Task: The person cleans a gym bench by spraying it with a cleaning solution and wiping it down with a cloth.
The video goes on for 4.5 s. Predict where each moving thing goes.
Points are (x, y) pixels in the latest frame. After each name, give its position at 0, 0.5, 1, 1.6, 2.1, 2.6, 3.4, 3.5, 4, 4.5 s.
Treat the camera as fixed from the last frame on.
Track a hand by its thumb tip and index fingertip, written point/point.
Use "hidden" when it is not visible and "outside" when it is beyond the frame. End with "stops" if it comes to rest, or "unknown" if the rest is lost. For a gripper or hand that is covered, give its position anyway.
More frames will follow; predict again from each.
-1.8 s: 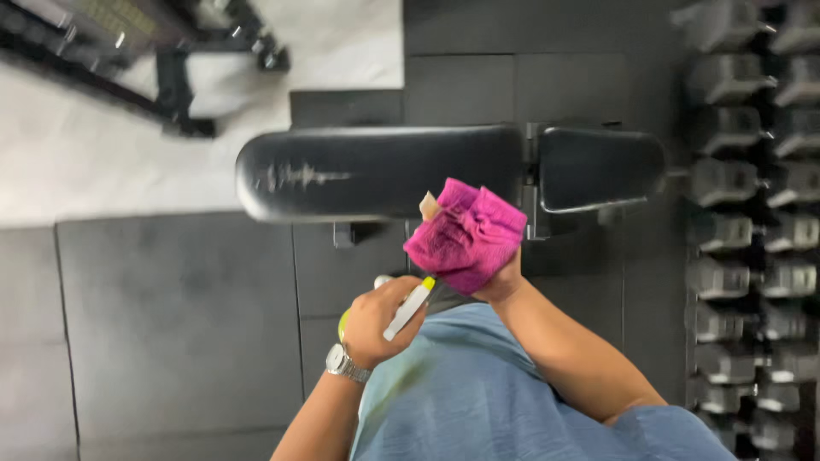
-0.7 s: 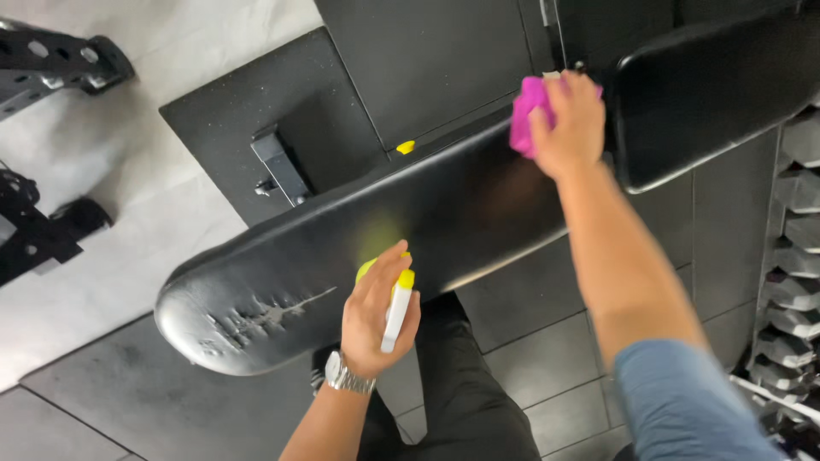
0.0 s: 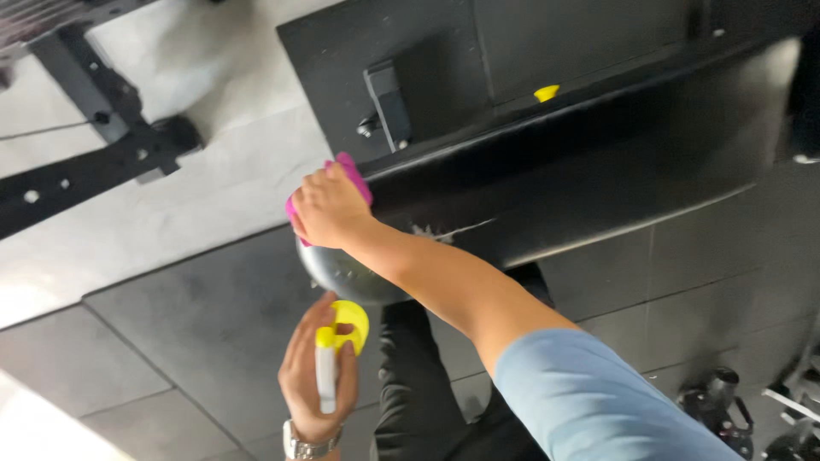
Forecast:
pink cleaning cloth: (336, 190) (436, 160) (714, 75) (518, 175) (313, 238) (563, 188) (442, 264) (389, 284) (286, 219) (301, 200)
yellow spray bottle with white trigger head: (336, 346) (436, 322) (644, 283) (480, 319) (305, 372) (421, 342) (408, 375) (371, 398) (309, 404) (327, 401)
left hand: (344, 345)/(340, 324) (443, 320)/(444, 295) (665, 295)/(671, 259) (496, 312)/(496, 282) (317, 358)/(306, 332) (432, 332)/(422, 309) (413, 364)/(409, 344) (376, 388)/(369, 363) (315, 394)/(309, 372) (330, 392)/(328, 369)
right hand: (286, 223)/(303, 204) (433, 163)/(452, 160) (701, 85)/(735, 43) (507, 208)/(504, 173) (309, 294)/(292, 268) (547, 210)/(549, 177) (429, 295)/(426, 284) (378, 314)/(364, 310) (285, 237)/(310, 227) (280, 248)/(296, 226)

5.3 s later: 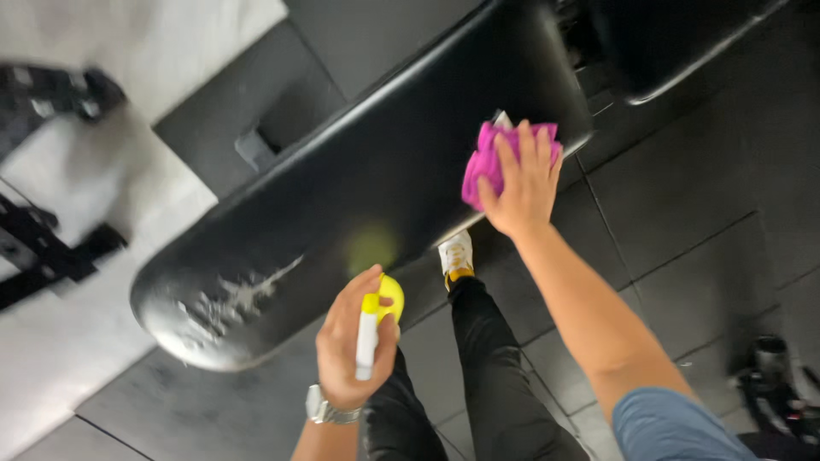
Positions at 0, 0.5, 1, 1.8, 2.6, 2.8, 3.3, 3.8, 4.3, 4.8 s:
pink cleaning cloth: (502, 164) (567, 132) (517, 191) (503, 206) (250, 369) (323, 330) (554, 183) (658, 183) (725, 143) (688, 6)
yellow spray bottle with white trigger head: (375, 318) (465, 192) (472, 181) (298, 405) outside outside (386, 362) (674, 258) (620, 212) (603, 25)
left hand: (386, 320)/(383, 293) (476, 214)/(473, 184) (478, 210)/(464, 183) (311, 402)/(303, 379) outside outside (391, 366)/(386, 340) (708, 273)/(713, 244) (653, 219)/(650, 198) (623, 37)/outside
right hand: (481, 183)/(501, 143) (569, 135)/(588, 131) (541, 178)/(544, 197) (514, 211)/(534, 221) (299, 338)/(269, 328) (355, 298)/(326, 285) (577, 178)/(553, 160) (697, 184)/(669, 169) (779, 137)/(751, 118) (669, 11)/outside

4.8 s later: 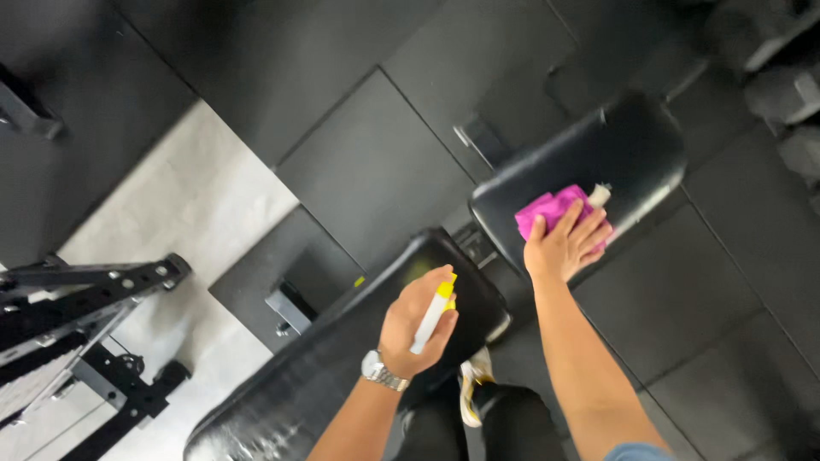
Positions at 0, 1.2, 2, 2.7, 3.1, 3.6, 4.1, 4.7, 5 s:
pink cleaning cloth: (556, 215) (591, 125) (471, 199) (573, 117) (641, 178) (548, 256) (590, 232) (536, 174) (533, 258)
yellow spray bottle with white trigger head: (436, 312) (518, 271) (444, 305) (481, 273) (565, 223) (469, 294) (468, 316) (486, 307) (487, 313)
left hand: (452, 316)/(452, 286) (530, 263)/(522, 247) (484, 320)/(456, 281) (486, 279)/(467, 258) (578, 245)/(554, 212) (473, 315)/(455, 289) (479, 337)/(472, 312) (519, 335)/(490, 303) (516, 331)/(490, 309)
right hand: (540, 223)/(583, 207) (585, 144)/(590, 111) (466, 226)/(455, 195) (579, 109)/(589, 107) (646, 180)/(663, 168) (544, 262)/(568, 265) (581, 236)/(628, 238) (521, 208)/(536, 154) (530, 297)/(518, 257)

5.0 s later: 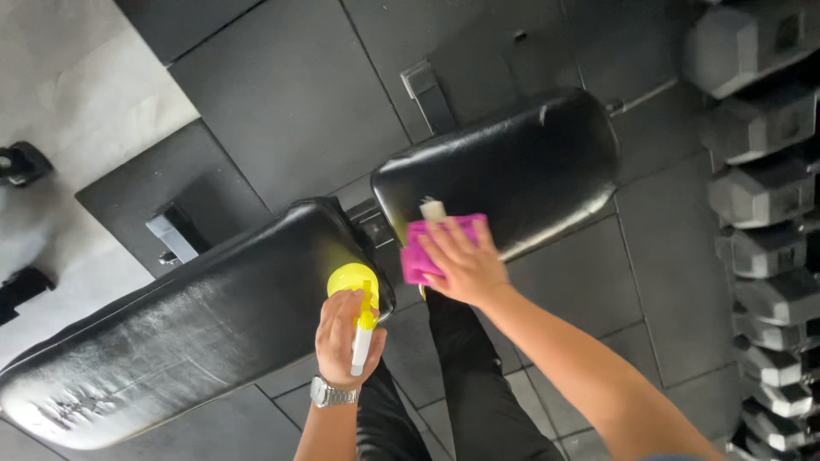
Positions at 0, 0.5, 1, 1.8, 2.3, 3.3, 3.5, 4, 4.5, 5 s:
pink cleaning cloth: (438, 248) (451, 163) (534, 85) (479, 264) (410, 237) (788, 437) outside outside outside outside
yellow spray bottle with white trigger head: (359, 307) (365, 305) (359, 310) (359, 310) (324, 312) (425, 419) (392, 448) outside outside (806, 370)
left hand: (384, 333)/(364, 303) (398, 337)/(374, 309) (388, 342)/(365, 307) (381, 340)/(378, 305) (320, 346)/(314, 317) (450, 427)/(441, 389) (413, 447)/(402, 415) outside outside outside
right hand: (424, 288)/(422, 244) (438, 199)/(457, 139) (543, 94)/(565, 106) (471, 268)/(493, 280) (416, 251)/(418, 229) (806, 452)/(613, 460) outside outside outside outside

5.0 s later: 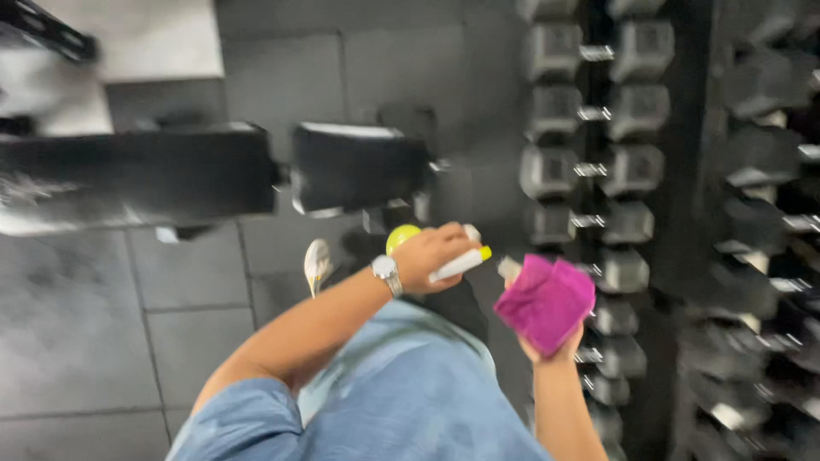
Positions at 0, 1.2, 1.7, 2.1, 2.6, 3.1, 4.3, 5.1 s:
pink cleaning cloth: (546, 303) (711, 116) outside outside outside outside outside outside
yellow spray bottle with white trigger head: (436, 256) (562, 107) outside outside outside outside outside outside
left hand: (463, 282)/(482, 253) (607, 128)/(640, 88) outside outside outside outside outside outside
right hand: (577, 320)/(522, 265) (776, 128)/(717, 80) outside outside outside outside outside outside

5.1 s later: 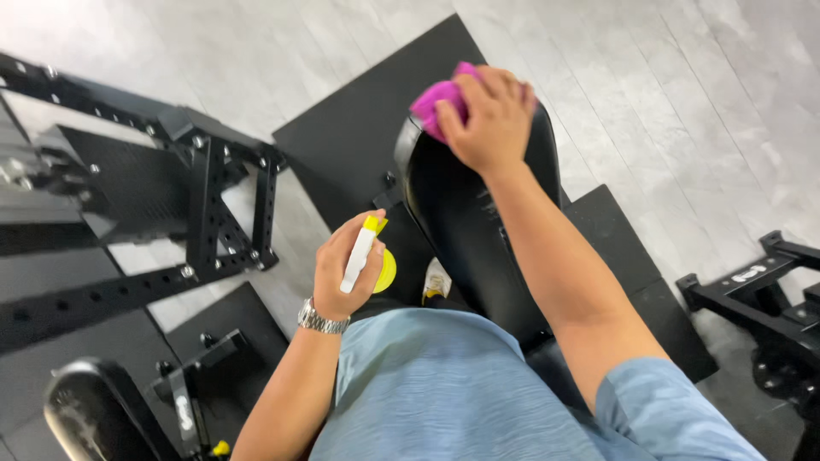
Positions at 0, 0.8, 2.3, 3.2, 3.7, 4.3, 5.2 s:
pink cleaning cloth: (446, 102) (429, 126) (518, 180) (552, 290) (500, 159) (544, 188) (551, 319)
yellow spray bottle with white trigger head: (369, 259) (324, 188) (532, 302) (504, 310) (379, 292) (299, 284) (443, 335)
left hand: (380, 251)/(382, 228) (338, 191)/(351, 169) (530, 329)/(551, 310) (521, 344)/(531, 327) (392, 294)/(405, 274) (303, 275)/(313, 267) (445, 345)/(457, 335)
right hand: (444, 107)/(457, 88) (396, 159)/(406, 138) (524, 186)/(521, 183) (561, 274)/(547, 274) (469, 172)/(498, 140) (529, 191)/(537, 171) (560, 322)/(574, 315)

